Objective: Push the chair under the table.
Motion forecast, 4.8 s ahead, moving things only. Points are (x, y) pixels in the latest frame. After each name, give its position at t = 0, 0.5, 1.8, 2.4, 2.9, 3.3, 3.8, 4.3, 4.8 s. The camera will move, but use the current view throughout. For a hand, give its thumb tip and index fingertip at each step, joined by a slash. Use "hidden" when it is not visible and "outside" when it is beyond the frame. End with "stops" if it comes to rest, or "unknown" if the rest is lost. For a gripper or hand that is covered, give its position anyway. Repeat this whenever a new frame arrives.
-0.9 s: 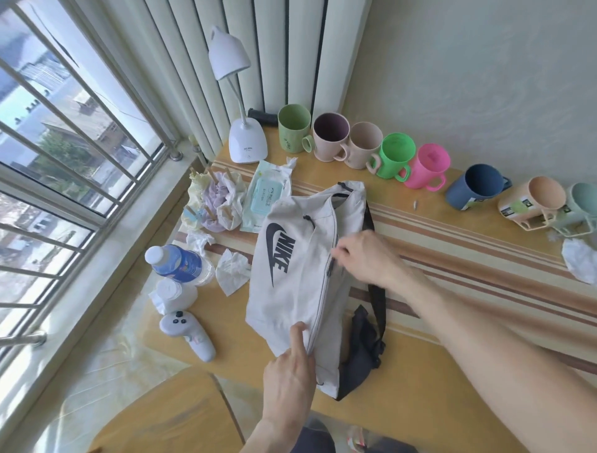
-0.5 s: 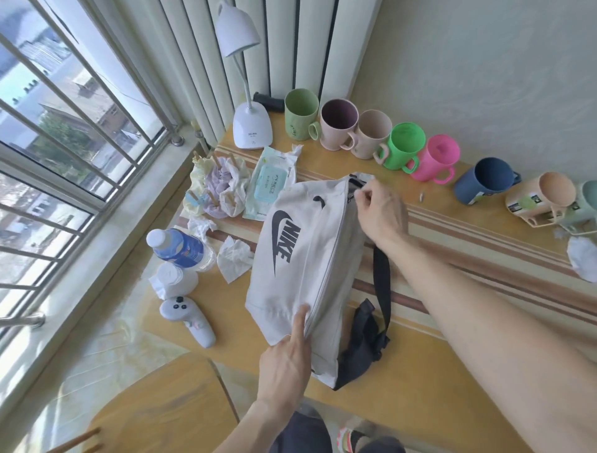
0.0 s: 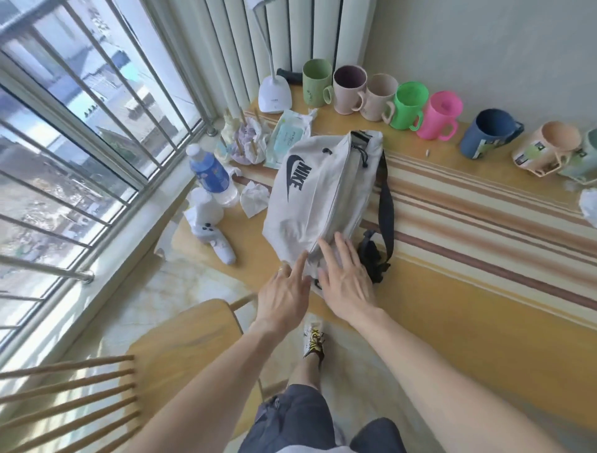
wooden spindle-back chair: (177, 378) (177, 378) (230, 384) (245, 390) (237, 396) (266, 361) (323, 331) (335, 337) (325, 337)
left hand: (307, 273)/(304, 248) outside outside outside outside outside/(60, 450) (218, 366)/(215, 355) (295, 340)/(297, 336) (320, 335)/(308, 316)
right hand: (321, 267)/(324, 239) outside outside outside outside outside outside (462, 409)/(472, 406) (435, 383)/(435, 403)

